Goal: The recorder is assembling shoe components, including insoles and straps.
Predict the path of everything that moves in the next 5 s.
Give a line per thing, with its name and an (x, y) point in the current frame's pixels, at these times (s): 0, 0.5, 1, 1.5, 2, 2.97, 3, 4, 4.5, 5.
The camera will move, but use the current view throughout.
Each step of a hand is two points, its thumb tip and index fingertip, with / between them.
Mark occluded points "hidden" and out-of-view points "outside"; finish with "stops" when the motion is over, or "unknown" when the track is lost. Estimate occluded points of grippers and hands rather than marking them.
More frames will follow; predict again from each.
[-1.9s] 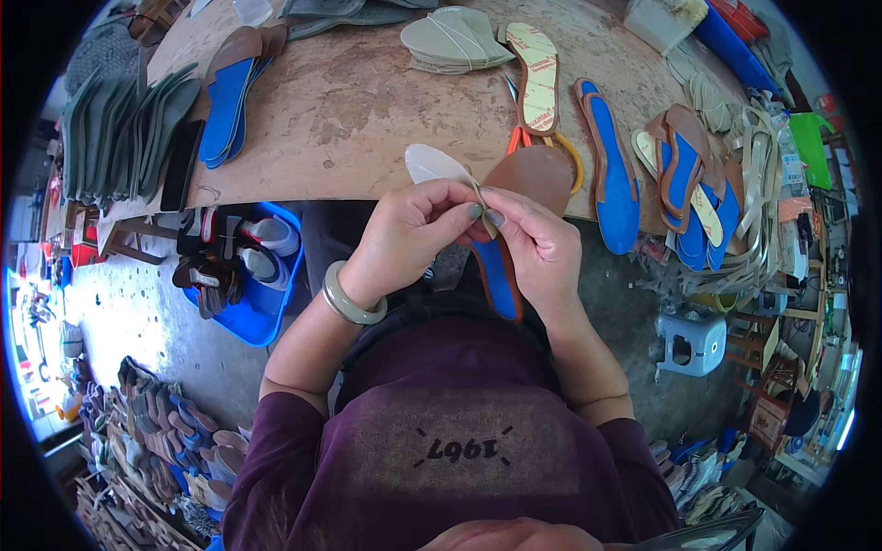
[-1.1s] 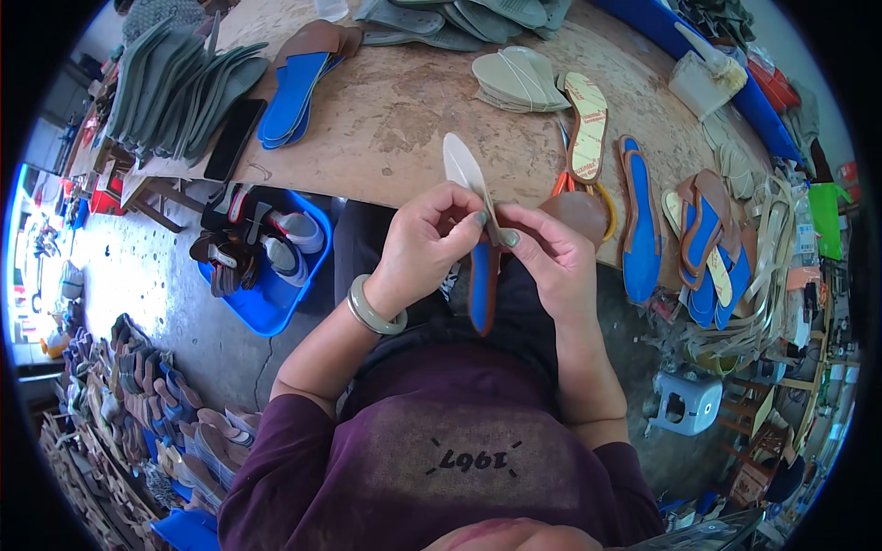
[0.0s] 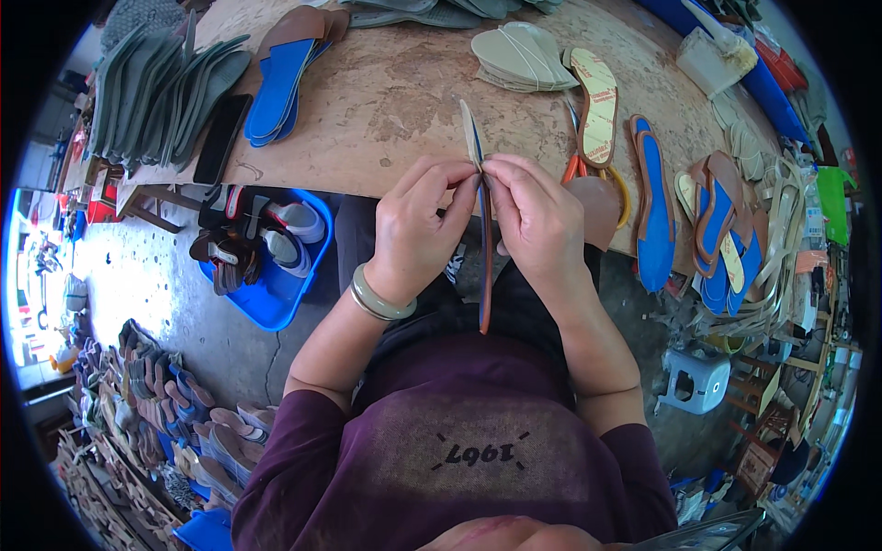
blue insole with brown toe cap: (485, 220) (494, 223) (488, 222) (487, 222) (510, 222) (506, 219) (505, 219) (496, 204) (492, 201) (484, 197)
left hand: (469, 182)/(470, 170) (477, 176)/(479, 169) (475, 173)/(477, 163) (475, 175)/(480, 166) (469, 180)/(481, 172) (468, 177)/(473, 169) (468, 177)/(473, 169) (477, 179)/(475, 171) (470, 175)/(475, 166) (454, 167)/(459, 160)
right hand: (491, 181)/(495, 165) (499, 181)/(499, 165) (497, 181)/(499, 163) (497, 181)/(500, 167) (499, 180)/(505, 170) (501, 180)/(500, 165) (502, 182)/(499, 166) (500, 175)/(500, 164) (502, 176)/(499, 164) (512, 157)/(504, 147)

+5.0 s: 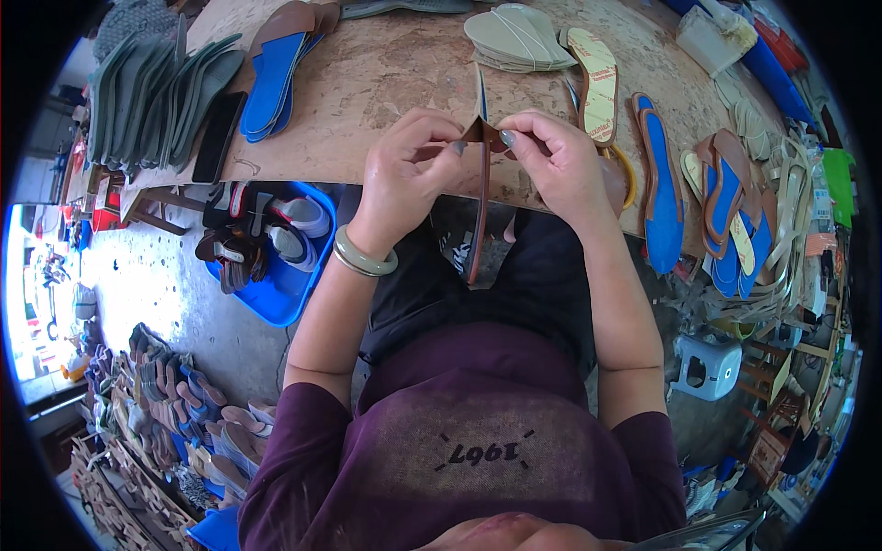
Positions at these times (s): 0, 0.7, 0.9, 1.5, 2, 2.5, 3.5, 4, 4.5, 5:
blue insole with brown toe cap: (484, 179) (487, 156) (459, 147) (577, 174) (494, 182) (538, 214) (724, 173) (728, 193) stops
brown toe piece with beige back: (477, 110) (456, 123) (433, 134) (415, 141) (383, 186) (431, 169) (410, 166) (473, 188) (508, 198) (532, 201)
left hand: (453, 150)/(457, 143) (475, 163)/(464, 151) (464, 167)/(461, 161) (362, 167)/(378, 137) (362, 191)/(391, 183) (418, 177)/(452, 155) (381, 161)/(411, 129) (447, 165)/(488, 157) (490, 194)/(483, 156) (495, 201)/(528, 188)
right hand: (511, 138)/(503, 128) (503, 159)/(502, 136) (480, 175)/(480, 145) (609, 145)/(601, 131) (518, 188)/(526, 158) (560, 200)/(559, 168) (720, 217)/(727, 201) (677, 190)/(687, 171) (543, 212)/(548, 196) (524, 247)/(532, 226)

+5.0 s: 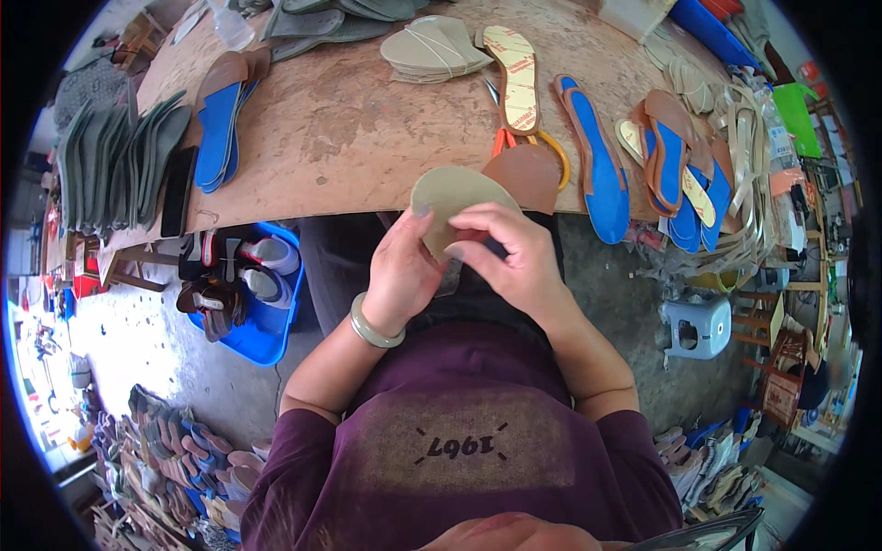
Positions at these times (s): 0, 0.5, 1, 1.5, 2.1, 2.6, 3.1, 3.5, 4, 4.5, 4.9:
brown toe piece with beige back: (458, 201) (474, 204) (471, 210) (474, 217) (475, 231) (384, 182) (431, 214) (467, 248) (489, 276) (465, 224) (444, 200)
blue insole with yellow underside marked 5: (598, 157) (598, 157) (598, 157) (598, 157) (598, 157) (598, 157) (598, 157) (603, 150) (629, 254) (653, 158) (511, 241)
clear plastic backing film: hidden hidden hidden hidden (473, 221) (560, 246) hidden hidden hidden hidden hidden
left hand: (422, 209)/(455, 189) (451, 241)/(464, 184) (454, 240)/(458, 181) (468, 235)/(482, 199) (461, 221)/(486, 203) (357, 182)/(368, 167) (388, 186)/(430, 157) (425, 206)/(471, 210) (469, 272)/(502, 269) (444, 196)/(487, 189) (424, 165)/(467, 141)
right hand: (457, 246)/(461, 224) (471, 238)/(468, 223) (475, 241)/(468, 231) (478, 242)/(474, 236) (491, 240)/(488, 239) (586, 267)/(590, 281) (538, 333)/(534, 337) (616, 228)/(621, 198) (683, 230)/(682, 204) (623, 207)/(624, 172) (542, 284)/(540, 253)

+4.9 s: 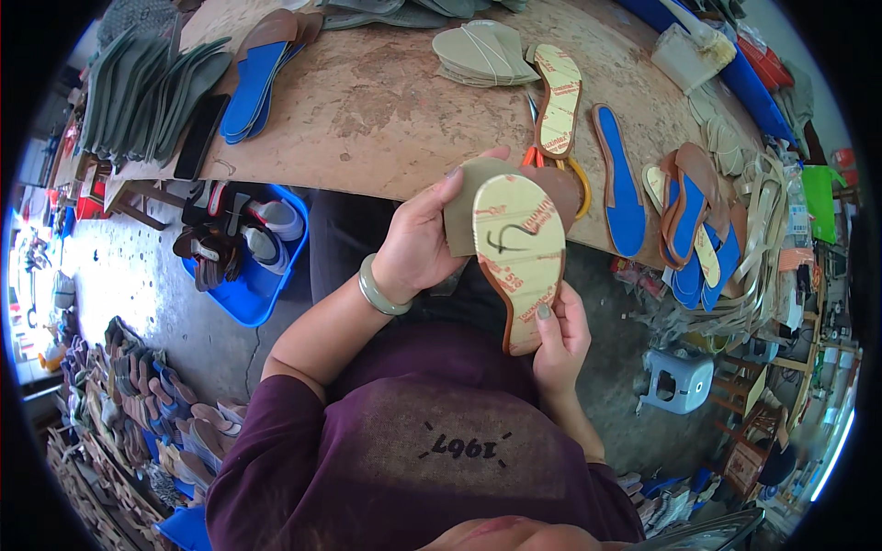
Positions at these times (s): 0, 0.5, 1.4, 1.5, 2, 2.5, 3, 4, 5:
brown toe piece with beige back: (466, 204) (474, 202) (489, 200) (490, 199) (486, 200) (467, 196) (451, 180) (717, 146) (643, 86)
blue insole with yellow underside marked 5: (522, 259) (504, 252) (502, 250) (503, 250) (499, 251) (488, 244) (483, 230) (707, 197) (643, 112)
right hand: (541, 307)/(545, 276) (531, 301)/(535, 268) (528, 300)/(532, 268) (529, 300)/(534, 268) (525, 300)/(530, 268) (521, 293)/(523, 263) (483, 301)/(514, 257) (704, 226)/(712, 212) (605, 170)/(615, 148)

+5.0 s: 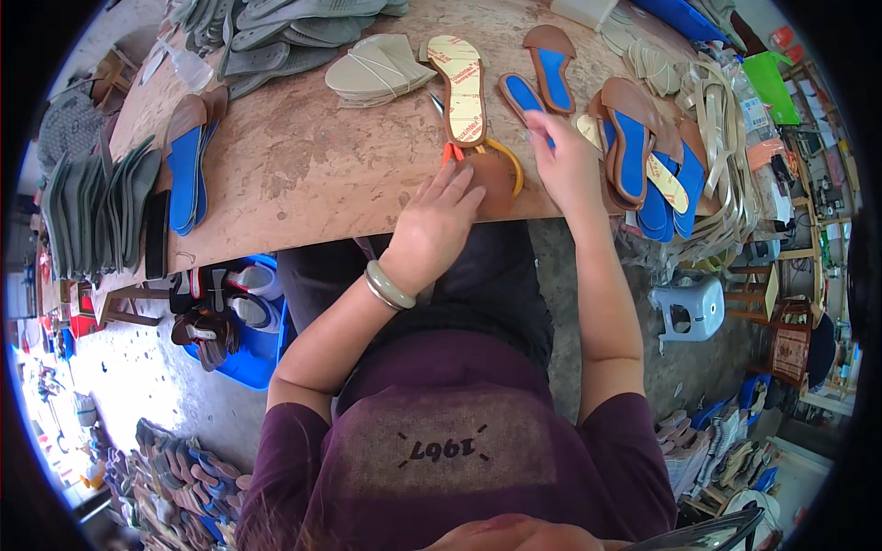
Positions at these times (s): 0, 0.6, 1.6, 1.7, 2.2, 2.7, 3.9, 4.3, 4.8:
brown toe piece with beige back: (485, 185) (476, 228) (443, 231) (439, 223) (403, 202) (372, 199) (368, 206) (363, 211) (395, 202)
blue insole with yellow printed underside: (531, 113) (531, 113) (574, 171) (517, 217) (548, 165) (446, 236) (441, 239) stops
left hand: (475, 216)/(478, 188) (397, 181)/(457, 188) (403, 182)/(469, 175) (397, 181)/(459, 169) (385, 167)/(427, 141) (367, 166)/(417, 134) (361, 167)/(414, 135) (360, 171)/(412, 139) (353, 172)/(410, 142)
right hand: (532, 140)/(535, 114) (491, 202)/(481, 174) (569, 168)/(585, 171) (532, 203)/(531, 212) (533, 229)/(539, 192) (469, 292)/(472, 248) (464, 294)/(466, 251) (464, 298)/(467, 254) (458, 301)/(461, 257)

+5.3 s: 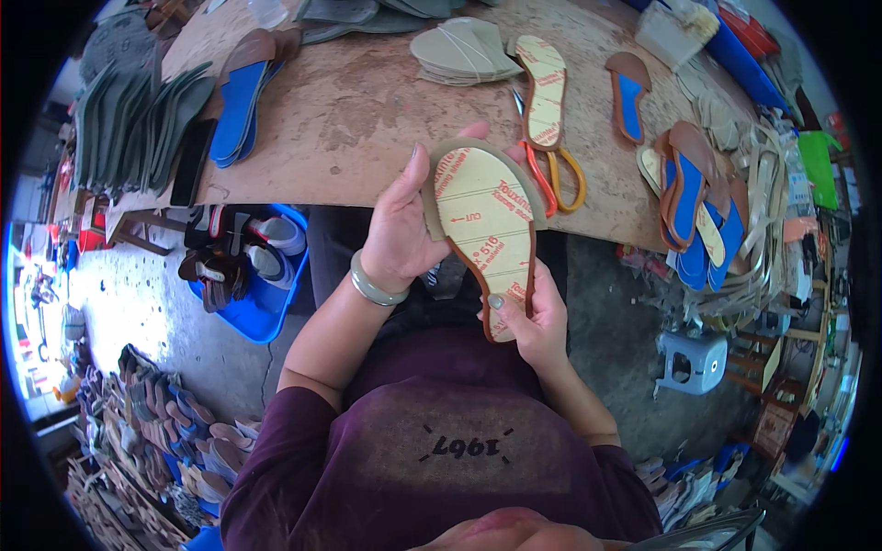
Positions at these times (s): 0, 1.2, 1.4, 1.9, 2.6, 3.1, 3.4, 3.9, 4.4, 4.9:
blue insole with brown toe cap: (686, 183) (686, 183) (686, 183) (686, 183) (686, 183) (686, 183) (686, 183) (696, 173) (719, 181) (724, 172)
brown toe piece with beige back: (477, 183) (509, 81) (648, 29) (633, 59) (633, 59) hidden hidden hidden hidden hidden
blue insole with yellow printed underside: (493, 238) (507, 156) (631, 75) (627, 92) (627, 92) hidden hidden hidden hidden hidden
toe-capped blue insole with yellow underside: (544, 91) (544, 91) (544, 91) (537, 79) (592, 92) (627, 91) (624, 88) (629, 93) (628, 80) (604, 55)
stack of blue and brown insoles: (682, 187) (682, 187) (682, 187) (682, 187) (682, 187) (682, 187) (682, 187) (690, 172) (714, 180) (717, 170)
left hand: (416, 140)/(487, 130) (408, 138)/(428, 109) (439, 167)/(459, 137) (594, 492)/(634, 440) (584, 501)/(602, 472) (543, 477)/(569, 455) (450, 181)/(497, 164) (453, 164)/(480, 139) (636, 123)/(626, 73) (604, 98)/(608, 51)
right hand: (497, 298)/(507, 254) (552, 245)/(530, 188) (609, 115)/(639, 93) (512, 115)/(538, 83) (609, 129)/(613, 106) (602, 100)/(617, 89) (600, 103)/(636, 87) (673, 216)/(698, 186) (685, 223)/(717, 202) (680, 215)/(718, 193)

